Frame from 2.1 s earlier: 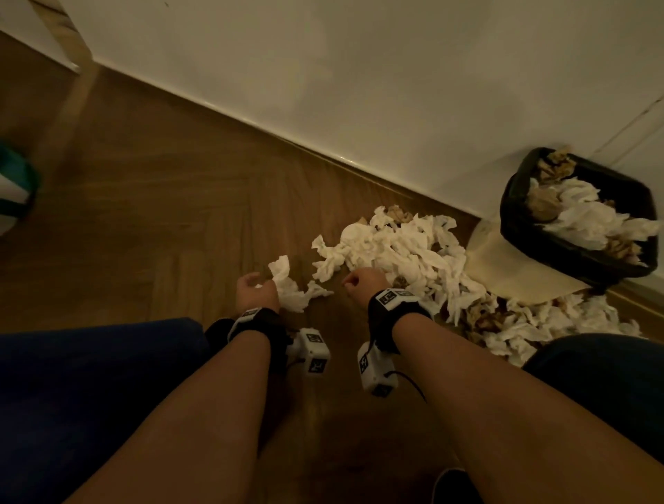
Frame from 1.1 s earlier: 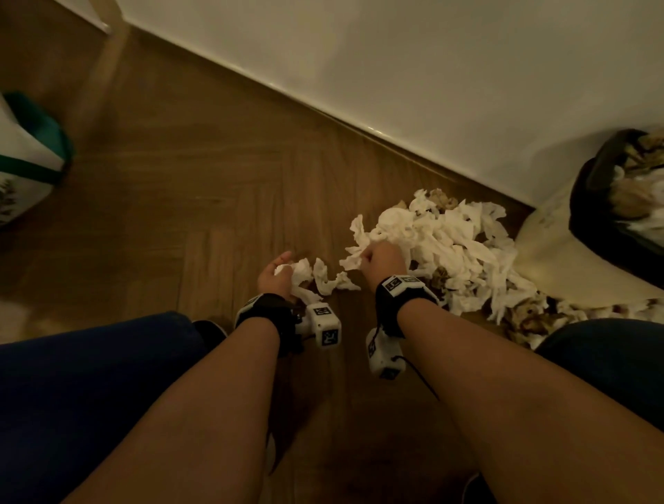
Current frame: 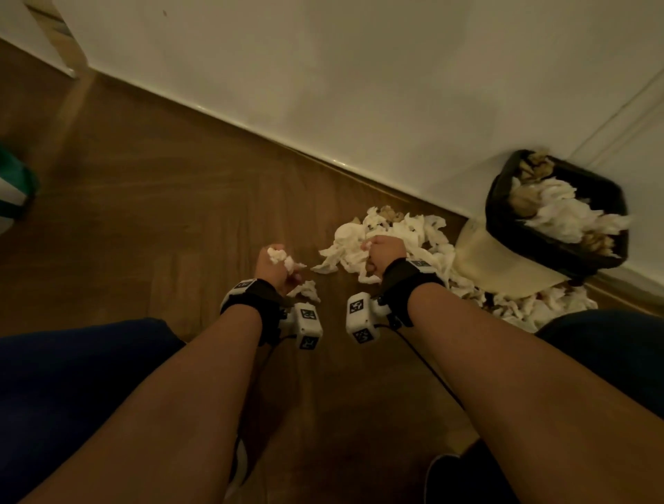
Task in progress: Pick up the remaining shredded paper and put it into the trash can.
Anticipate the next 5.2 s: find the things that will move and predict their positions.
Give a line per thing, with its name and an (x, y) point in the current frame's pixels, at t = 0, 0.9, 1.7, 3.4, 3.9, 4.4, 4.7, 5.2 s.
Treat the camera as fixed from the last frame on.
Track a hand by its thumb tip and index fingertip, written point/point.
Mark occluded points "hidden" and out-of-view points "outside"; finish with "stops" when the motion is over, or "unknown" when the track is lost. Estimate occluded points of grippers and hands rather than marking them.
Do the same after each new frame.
twisted white paper strip: (285, 262) (591, 157) (558, 202) hidden hidden hidden hidden hidden
small white paper shred: (367, 253) outside hidden hidden hidden hidden hidden hidden
crumpled white paper piece: (328, 262) (328, 262) (328, 262) (328, 262) (321, 261) (327, 258) (325, 239) (408, 198)
left hand: (288, 260)/(290, 252) (600, 154)/(592, 139) (558, 207)/(551, 196) (293, 292)/(293, 290) (279, 257)/(285, 288) (280, 265)/(282, 286) (287, 265)/(290, 260) (331, 251)/(329, 239)
right hand: (368, 250)/(361, 246) outside (584, 212)/(585, 214) (340, 245)/(341, 241) (321, 273)/(325, 262) (325, 254)/(325, 255) (333, 212)/(334, 212) (400, 186)/(394, 186)

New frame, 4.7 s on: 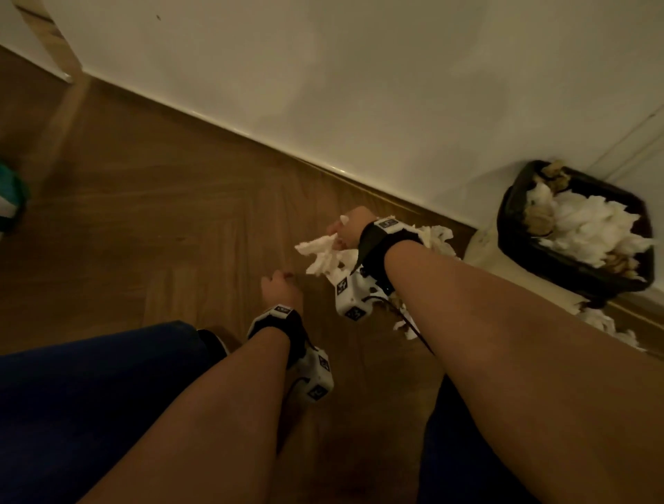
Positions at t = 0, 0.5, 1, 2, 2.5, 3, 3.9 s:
crumpled white paper piece: (325, 255) (411, 214) (530, 198) (606, 249) (593, 241) (581, 234) hidden
left hand: (285, 281)/(288, 274) (331, 266)/(329, 253) (398, 224)/(402, 228) (593, 250)/(582, 247) unknown
right hand: (333, 226)/(334, 224) (404, 201)/(398, 200) (524, 169)/(499, 177) (619, 228)/(614, 231) unknown

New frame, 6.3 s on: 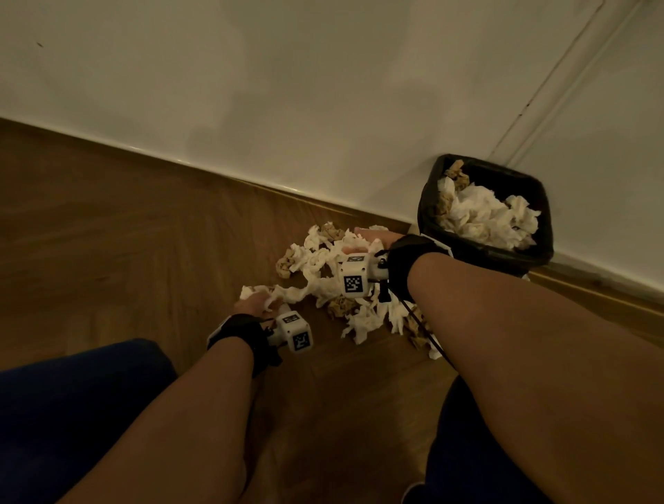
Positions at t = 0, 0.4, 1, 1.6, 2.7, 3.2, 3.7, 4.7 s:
white paper wad: hidden (267, 287) (292, 233) (336, 196) (480, 205) hidden hidden hidden
bunch of white shredded paper: hidden (369, 237) (374, 170) (463, 151) (500, 225) (489, 207) hidden hidden

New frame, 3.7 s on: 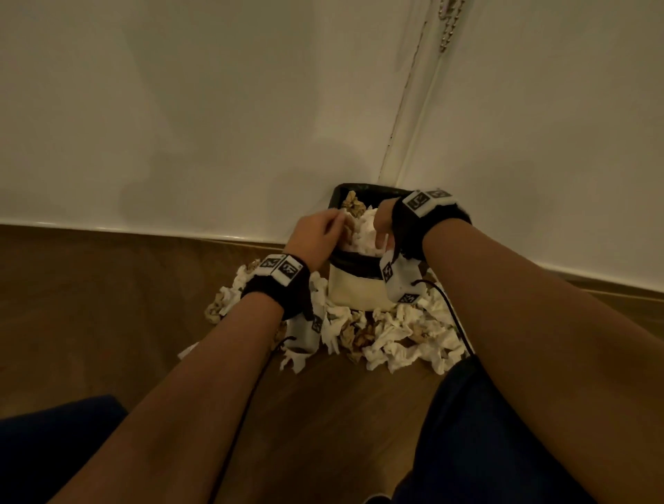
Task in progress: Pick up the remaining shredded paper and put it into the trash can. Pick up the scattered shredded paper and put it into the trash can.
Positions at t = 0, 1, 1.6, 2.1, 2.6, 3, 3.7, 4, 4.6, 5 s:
torn white paper clump: hidden (250, 322) (209, 339) (208, 340) (221, 346) (223, 308) (332, 179) (362, 182) (371, 228) (368, 230)
crumpled brown paper ball: (271, 341) (271, 341) hidden hidden (272, 298) (294, 271) (436, 190) (462, 184) (409, 231) hidden
left hand: (342, 214)/(348, 225) (244, 355)/(253, 332) (202, 331)/(197, 329) (185, 333)/(202, 336) (190, 335)/(206, 344) (212, 295)/(226, 311) (331, 194)/(344, 176) (374, 168)/(383, 170) (367, 228)/(364, 218) (370, 255)/(370, 248)
right hand: (374, 232)/(375, 225) (269, 304)/(273, 299) unknown

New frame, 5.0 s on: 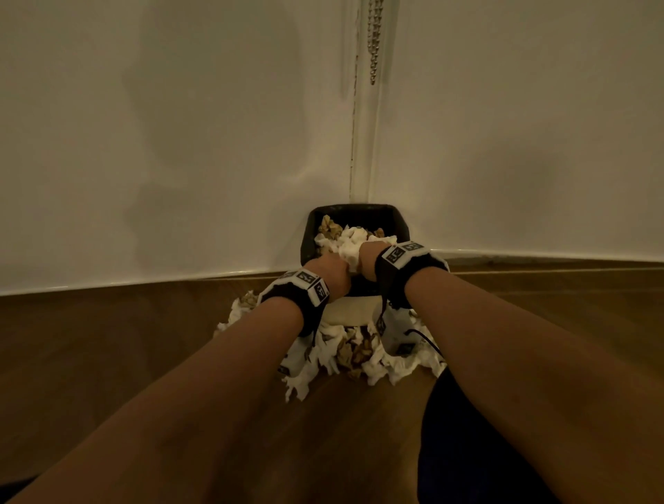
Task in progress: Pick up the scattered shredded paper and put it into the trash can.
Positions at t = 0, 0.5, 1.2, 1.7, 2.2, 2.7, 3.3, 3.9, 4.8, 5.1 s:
small white paper scrap: hidden hidden hidden (253, 398) hidden hidden hidden hidden (303, 203) (326, 230)
ragged white paper piece: (300, 381) (300, 381) (300, 381) (300, 381) (295, 374) (294, 379) (308, 339) (339, 299) (377, 253) (388, 240)
left hand: (349, 274)/(349, 266) (354, 279)/(350, 269) (267, 307)/(280, 305) (250, 399)/(245, 390) (256, 407)/(252, 409) (250, 394)/(256, 392) (254, 353)/(274, 348) (252, 315)/(268, 306) (293, 214)/(308, 198) (322, 229)/(326, 226)
right hand: (362, 269)/(364, 264) (352, 284)/(362, 277) (308, 248)/(317, 252) (309, 365)/(315, 357) (286, 382)/(300, 351) (286, 376)/(299, 373) (299, 321)/(305, 325) (343, 280)/(321, 279) (461, 189)/(431, 206) (393, 216)/(381, 217)

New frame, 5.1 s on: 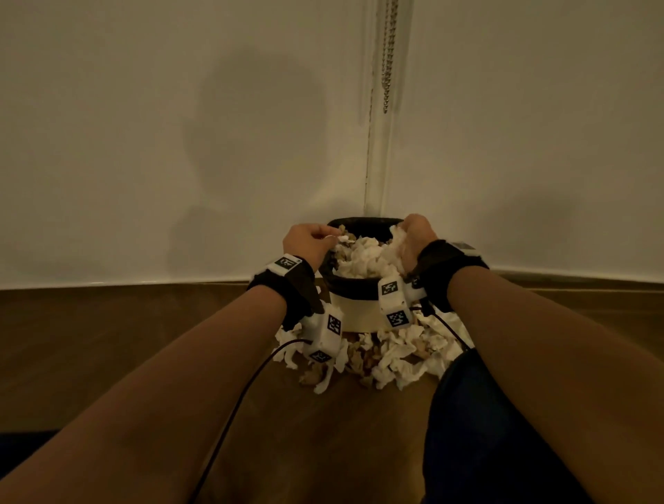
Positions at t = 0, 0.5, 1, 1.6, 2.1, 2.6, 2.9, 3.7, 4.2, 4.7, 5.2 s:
ragged white paper piece: (395, 247) (366, 251) hidden hidden hidden hidden hidden hidden hidden hidden hidden
long white paper shred: hidden hidden hidden (332, 348) (332, 348) (320, 354) (309, 360) (306, 355) (309, 282) (364, 226) (370, 247)
crumpled brown paper scrap: hidden (360, 361) (360, 361) (360, 361) (360, 361) (354, 354) (346, 361) hidden hidden (400, 236) (388, 250)
left hand: (335, 235)/(339, 233) (367, 267)/(361, 274) (355, 258)/(351, 265) (323, 359)/(322, 343) (324, 381)/(327, 371) (300, 376)/(305, 365) (286, 370)/(289, 374) (310, 338)/(308, 347) (307, 283)/(321, 272) (361, 228)/(363, 220) (360, 258)/(356, 252)
right hand: (400, 226)/(389, 227) (370, 259)/(376, 261) (366, 280)/(369, 258) (326, 271)/(332, 271) (361, 351)/(362, 342) (343, 361)/(357, 346) (340, 374)/(349, 362) (329, 303)/(339, 326) (400, 197)/(394, 220) (396, 230)/(394, 233) (386, 255)/(390, 255)

